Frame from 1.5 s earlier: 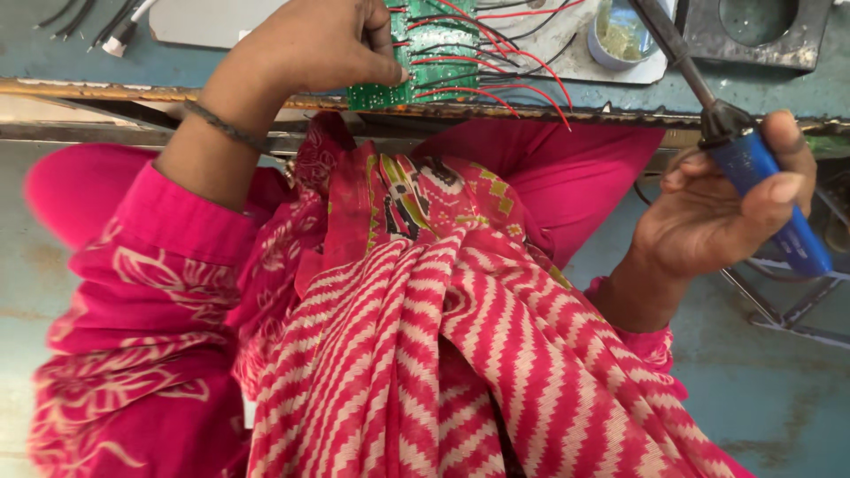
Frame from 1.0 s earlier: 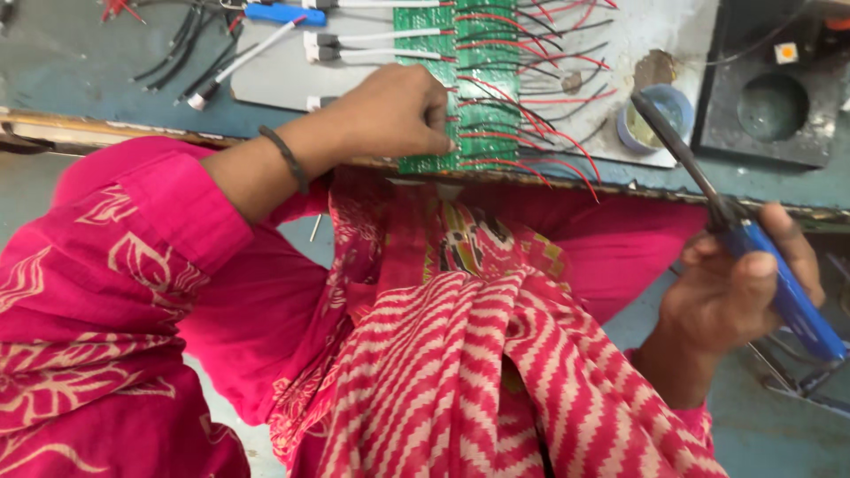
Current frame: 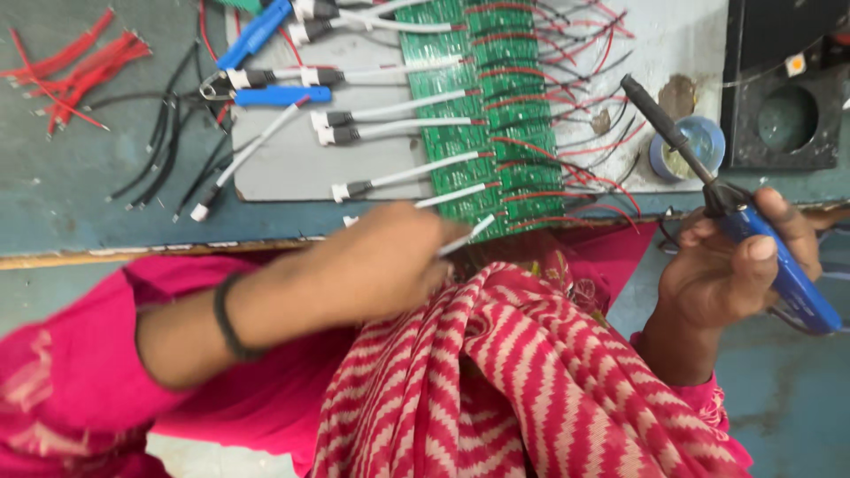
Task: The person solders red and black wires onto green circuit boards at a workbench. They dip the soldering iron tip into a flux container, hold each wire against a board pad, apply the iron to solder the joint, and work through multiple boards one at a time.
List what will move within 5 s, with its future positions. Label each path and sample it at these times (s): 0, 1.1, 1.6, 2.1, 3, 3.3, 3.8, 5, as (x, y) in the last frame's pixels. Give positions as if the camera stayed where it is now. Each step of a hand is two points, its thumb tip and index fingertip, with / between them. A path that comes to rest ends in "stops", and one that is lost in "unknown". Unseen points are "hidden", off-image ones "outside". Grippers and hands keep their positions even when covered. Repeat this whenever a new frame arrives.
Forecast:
blue-handled soldering iron: (738, 219) (766, 173) (755, 181) (745, 176) (617, 167) (587, 167) (583, 166) (621, 157)
right hand: (770, 246)/(776, 205) (804, 209)/(809, 158) (779, 212)/(791, 168) (776, 209)/(785, 167) (613, 201)/(637, 156) (580, 202)/(604, 163) (577, 197)/(600, 158) (614, 198)/(638, 159)

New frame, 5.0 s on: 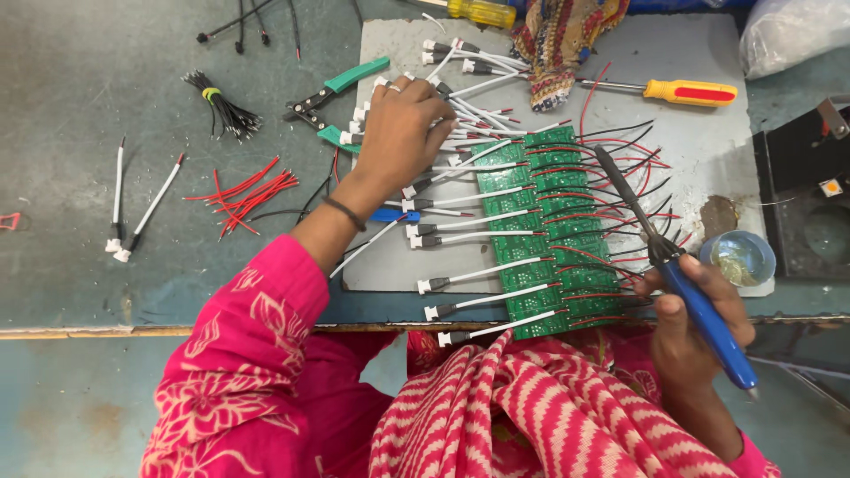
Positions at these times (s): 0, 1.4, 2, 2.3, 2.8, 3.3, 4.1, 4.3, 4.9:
blue-handled soldering iron: (668, 266) (817, 287) (819, 287) (767, 309) (733, 299) (726, 299) (721, 294) (729, 290) outside
small blue flux cup: (737, 260) (737, 260) (719, 276) (650, 291) (621, 287) (619, 287) (618, 284) (624, 284) (734, 267)
white cable with black-and-white connector: hidden (545, 256) (564, 289) (497, 261) (492, 260) (500, 275) (495, 273) (490, 267) (496, 251)
left hand: (455, 124)/(453, 120) (545, 269)/(554, 256) (564, 303)/(568, 289) (574, 324)/(584, 304) (561, 315)/(550, 312) (567, 325)/(549, 326) (563, 323)/(547, 319) (557, 317)/(545, 315) (555, 277)/(549, 268)
right hand: (666, 303)/(685, 268) (664, 302)/(787, 299) (672, 287)/(794, 288) (614, 310)/(732, 324) (582, 313)/(696, 315) (581, 307)/(690, 315) (582, 308)/(686, 309) (588, 305)/(694, 308) (696, 283)/(823, 286)

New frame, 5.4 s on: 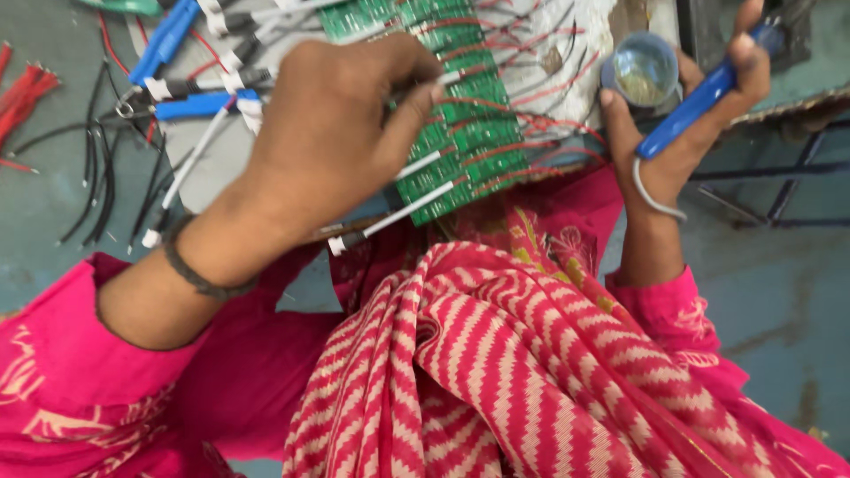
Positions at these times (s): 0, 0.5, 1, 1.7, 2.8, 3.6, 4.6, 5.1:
blue-handled soldering iron: (757, 46) (744, 94) (692, 105) (657, 98) (748, 121) outside outside outside
small blue flux cup: (641, 72) (647, 91) (592, 162) (561, 160) (619, 46) stops
white cable with black-and-white connector: (392, 96) (443, 130) (482, 178) (487, 170) outside outside (317, 1) (321, 3)
left hand: (435, 94)/(429, 79) (476, 125)/(471, 119) (517, 180)/(509, 164) (520, 172)/(512, 158) outside (311, 4)/outside (317, 14)/(307, 5) (320, 17)/(310, 8)
right hand: (611, 101)/(741, 55) (603, 131)/(769, 94) (541, 190)/(684, 129) (519, 194)/(644, 126) (649, 116)/(767, 85) outside outside outside

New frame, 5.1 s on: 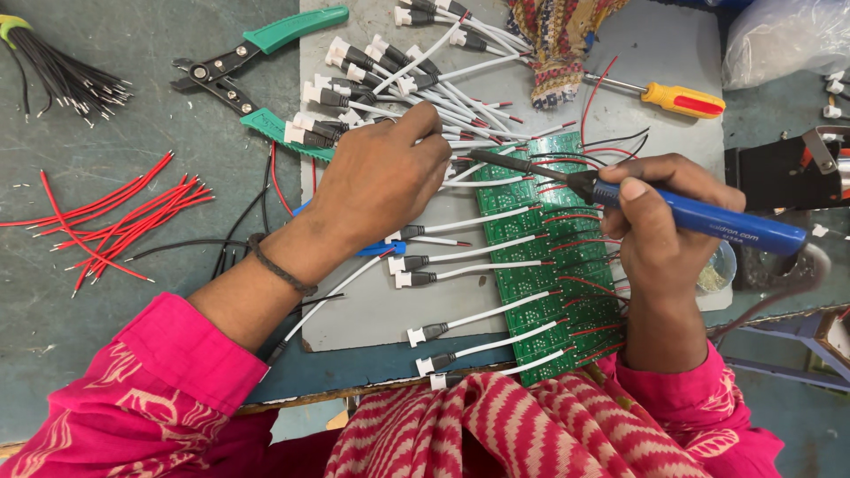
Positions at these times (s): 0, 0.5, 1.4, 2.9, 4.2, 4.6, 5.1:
blue-handled soldering iron: (606, 193) (611, 193) (611, 196) (610, 129) (644, 130) (631, 165) (617, 172)
white cable with black-and-white connector: (471, 183) (471, 183) (471, 183) (487, 181) (483, 229) stops
right hand: (631, 181)/(614, 184) (644, 182)/(625, 184) (640, 185)/(621, 186) (585, 185)/(603, 149) (637, 174)/(656, 119) (671, 155)/(661, 149) (648, 156)/(633, 157)

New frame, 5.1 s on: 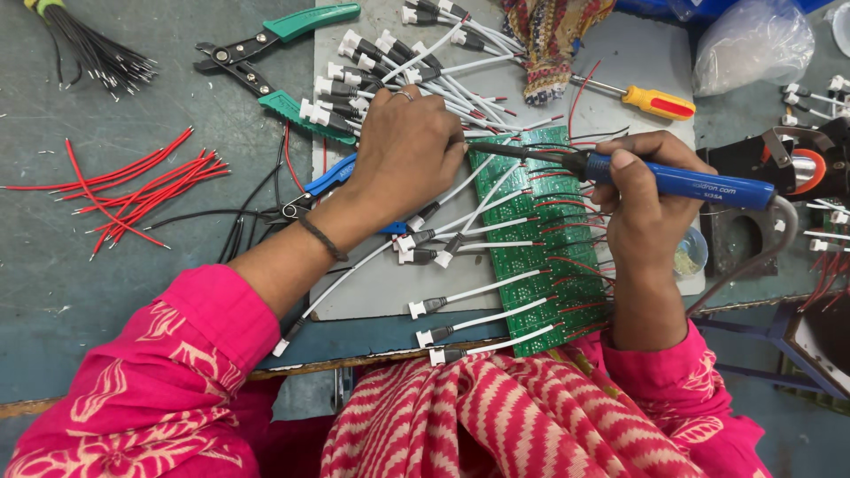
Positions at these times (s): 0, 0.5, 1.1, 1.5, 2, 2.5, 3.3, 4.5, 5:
blue-handled soldering iron: (598, 167) (607, 168) (598, 169) (597, 169) (607, 165) (636, 172) (781, 268) (759, 256) (752, 241)
left hand: (460, 148)/(451, 147) (455, 146)/(450, 148) (452, 144)/(449, 146) (450, 142)/(451, 144) (450, 144)/(450, 143) (450, 143)/(448, 141) (421, 152)/(406, 147) (423, 146)/(405, 150) (422, 143)/(400, 153)
right hand: (625, 152)/(612, 154) (634, 155)/(618, 161) (624, 155)/(611, 156) (622, 155)/(610, 156) (635, 155)/(619, 158) (669, 162)/(652, 165) (822, 267)/(812, 269) (785, 253)/(772, 250) (781, 238)/(772, 237)

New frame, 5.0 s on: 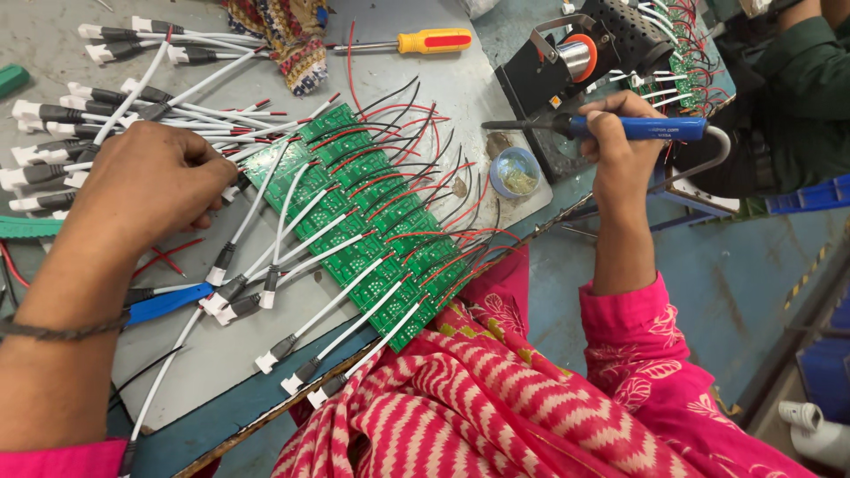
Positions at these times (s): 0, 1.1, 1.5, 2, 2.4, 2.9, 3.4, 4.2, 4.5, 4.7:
blue-handled soldering iron: (579, 126) (412, 113) (401, 116) (403, 119) (409, 113) (403, 116) (395, 125) (402, 116) (428, 112) (463, 123)
left hand: (227, 168)/(213, 187) (254, 150)/(253, 171) (256, 154)/(253, 173) (259, 151)/(254, 168) (259, 151)/(253, 172) (255, 147)/(252, 170) stops
right hand: (598, 114)/(592, 116) (431, 89)/(424, 93) (418, 94)/(414, 97) (420, 99)/(415, 106) (427, 94)/(423, 94) (419, 95)/(415, 95) (407, 109)/(404, 110) (420, 96)/(418, 104) (447, 94)/(445, 102) (486, 108)/(482, 112)

